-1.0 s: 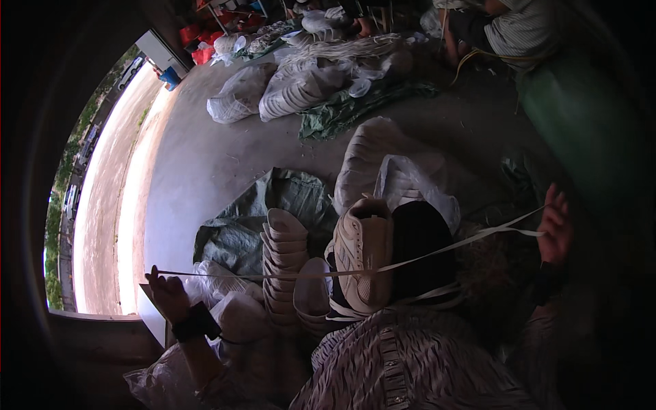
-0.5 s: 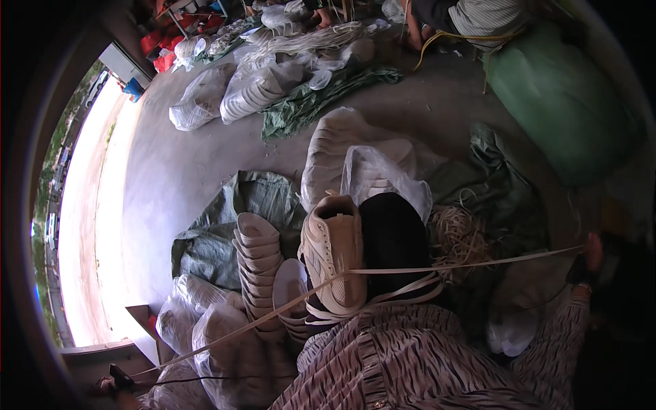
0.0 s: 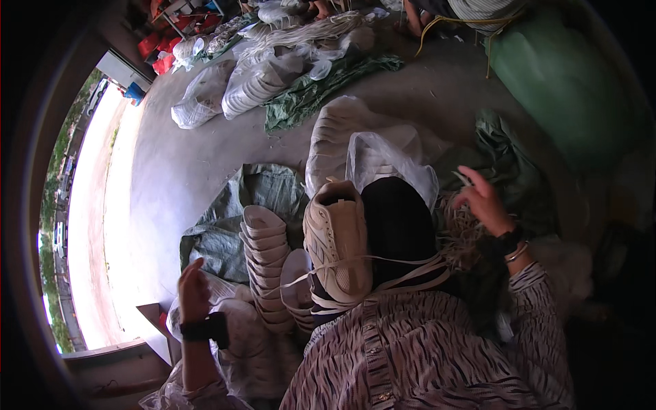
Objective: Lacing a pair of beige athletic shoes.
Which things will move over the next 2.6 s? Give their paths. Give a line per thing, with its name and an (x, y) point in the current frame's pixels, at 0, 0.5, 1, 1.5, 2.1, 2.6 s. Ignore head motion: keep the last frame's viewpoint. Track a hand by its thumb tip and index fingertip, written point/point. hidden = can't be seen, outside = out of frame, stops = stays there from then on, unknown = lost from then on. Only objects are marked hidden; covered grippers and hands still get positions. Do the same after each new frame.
flat beige shoelace: (354, 258) (366, 266) (366, 264) (364, 269) hidden hidden
left hand: (195, 266)/(203, 260) (357, 251)/(353, 248) (361, 252)/(356, 247) (364, 256)/(353, 247) (359, 260)/(353, 255) (341, 259)/(339, 255)
right hand: (465, 189)/(459, 169) (379, 270)/(381, 267) (375, 263)/(377, 260) (372, 261)/(373, 260) (364, 262)/(367, 262) (359, 263)/(363, 267)

